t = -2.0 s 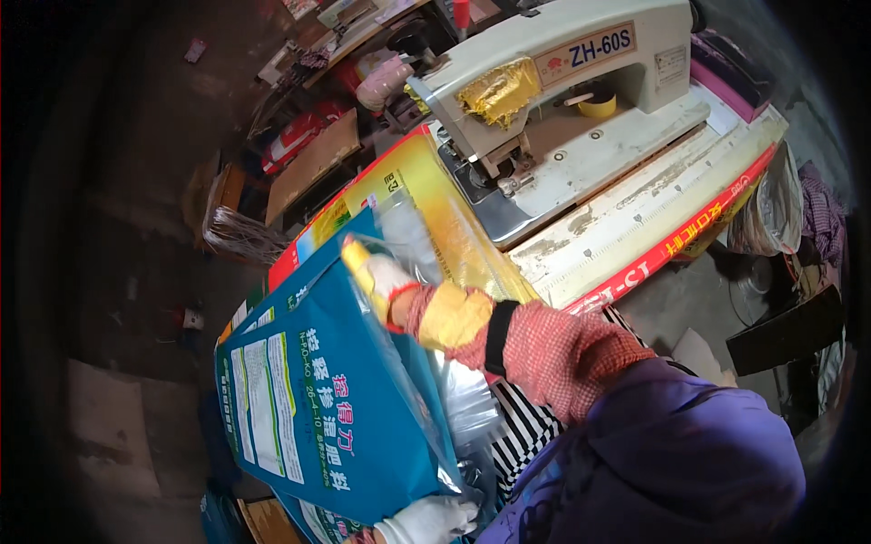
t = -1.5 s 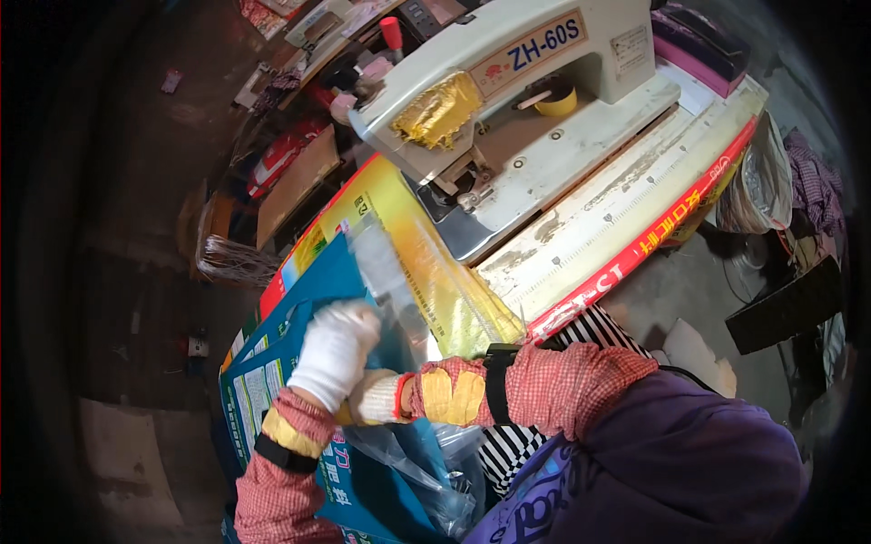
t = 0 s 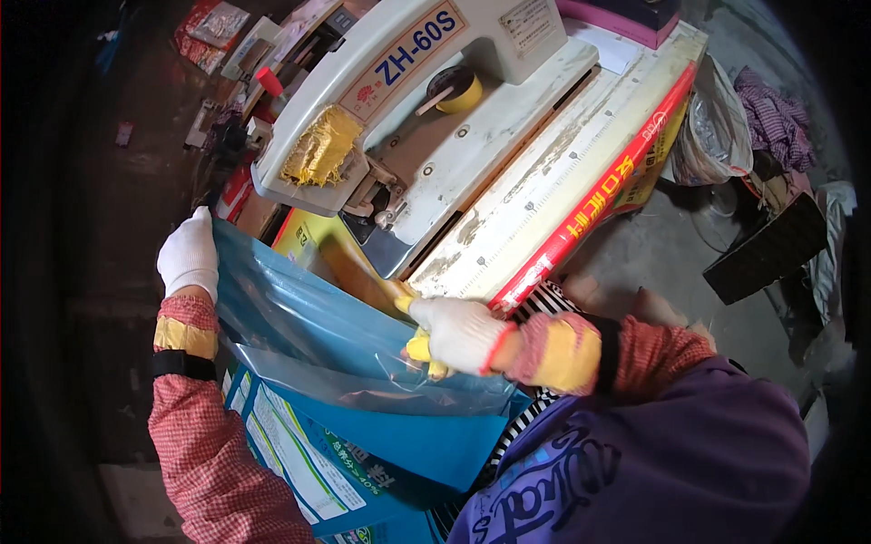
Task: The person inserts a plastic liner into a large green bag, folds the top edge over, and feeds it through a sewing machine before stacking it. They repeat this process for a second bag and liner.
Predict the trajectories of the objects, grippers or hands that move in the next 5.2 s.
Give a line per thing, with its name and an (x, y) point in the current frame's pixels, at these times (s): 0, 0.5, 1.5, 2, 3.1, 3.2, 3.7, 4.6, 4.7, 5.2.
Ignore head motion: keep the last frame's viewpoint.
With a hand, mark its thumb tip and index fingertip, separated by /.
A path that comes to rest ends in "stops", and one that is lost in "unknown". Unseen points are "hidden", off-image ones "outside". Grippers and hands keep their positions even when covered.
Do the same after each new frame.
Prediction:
teal woven bag with clear plastic liner: (347, 415) (378, 429) (397, 385) (345, 353) (301, 371) (314, 361) (320, 355) (287, 315) (268, 296) (297, 341)
left hand: (199, 223)/(199, 218) (251, 199)/(250, 201) (348, 258)/(352, 250) (276, 195)/(273, 183) (383, 485)/(360, 479) (446, 477)/(434, 476) (474, 463)/(462, 458) (453, 394)/(424, 388) (411, 393)/(370, 377) (470, 425)/(462, 422)
right hand: (403, 335)/(396, 323) (365, 375)/(368, 366) (526, 356)/(559, 360) (405, 269)/(401, 265) (387, 280)/(388, 274) (407, 333)/(398, 317) (408, 303)/(411, 275) (373, 247)/(364, 258) (375, 251)/(372, 264) (399, 272)/(399, 282)

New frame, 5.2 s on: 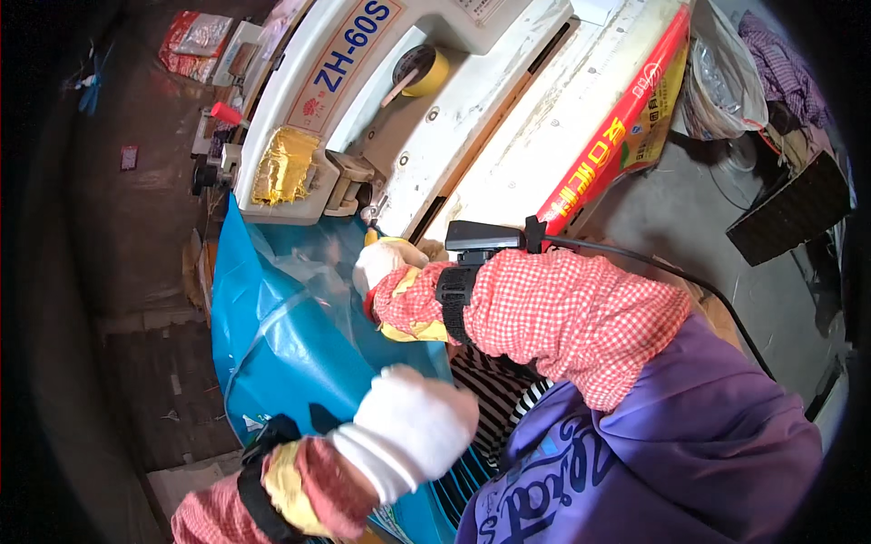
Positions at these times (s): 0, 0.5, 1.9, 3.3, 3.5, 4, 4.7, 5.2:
teal woven bag with clear plastic liner: (293, 347) (283, 339) (260, 308) (279, 410) (287, 430) (336, 481) (346, 453) (346, 465)
left hand: (444, 419)/(436, 417) (387, 465)/(374, 466) (373, 275)/(370, 274) (243, 416)/(254, 418) (299, 455)/(305, 453) outside (389, 514)/(395, 516) (412, 543)/(421, 539)
right hand: (390, 263)/(394, 271) (379, 230)/(381, 242) (370, 258)/(365, 248) (398, 329)/(372, 304) (388, 393)/(379, 386) (393, 469)/(337, 467) (361, 329)/(339, 324) (398, 361)/(386, 345)

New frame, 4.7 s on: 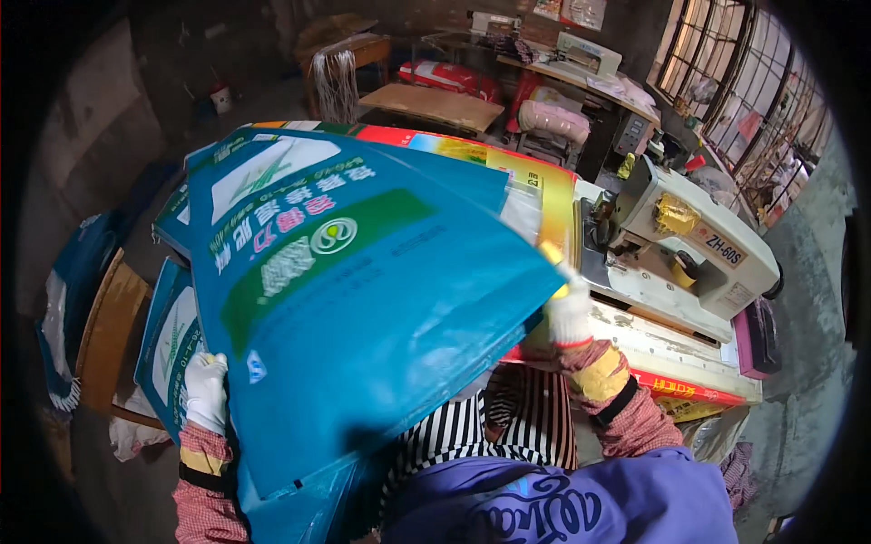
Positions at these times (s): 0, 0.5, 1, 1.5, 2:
teal woven bag with clear plastic liner: (340, 279) (333, 287) (325, 299) (314, 301) (305, 301)
left hand: (226, 351)/(226, 361) (240, 424)/(248, 429) (241, 444)/(239, 456) (272, 470)/(263, 479) (239, 422)/(242, 437)
right hand: (541, 275)/(538, 250) (511, 317)/(513, 298) (473, 402)/(467, 371) (452, 333)/(438, 321) (500, 288)/(492, 258)

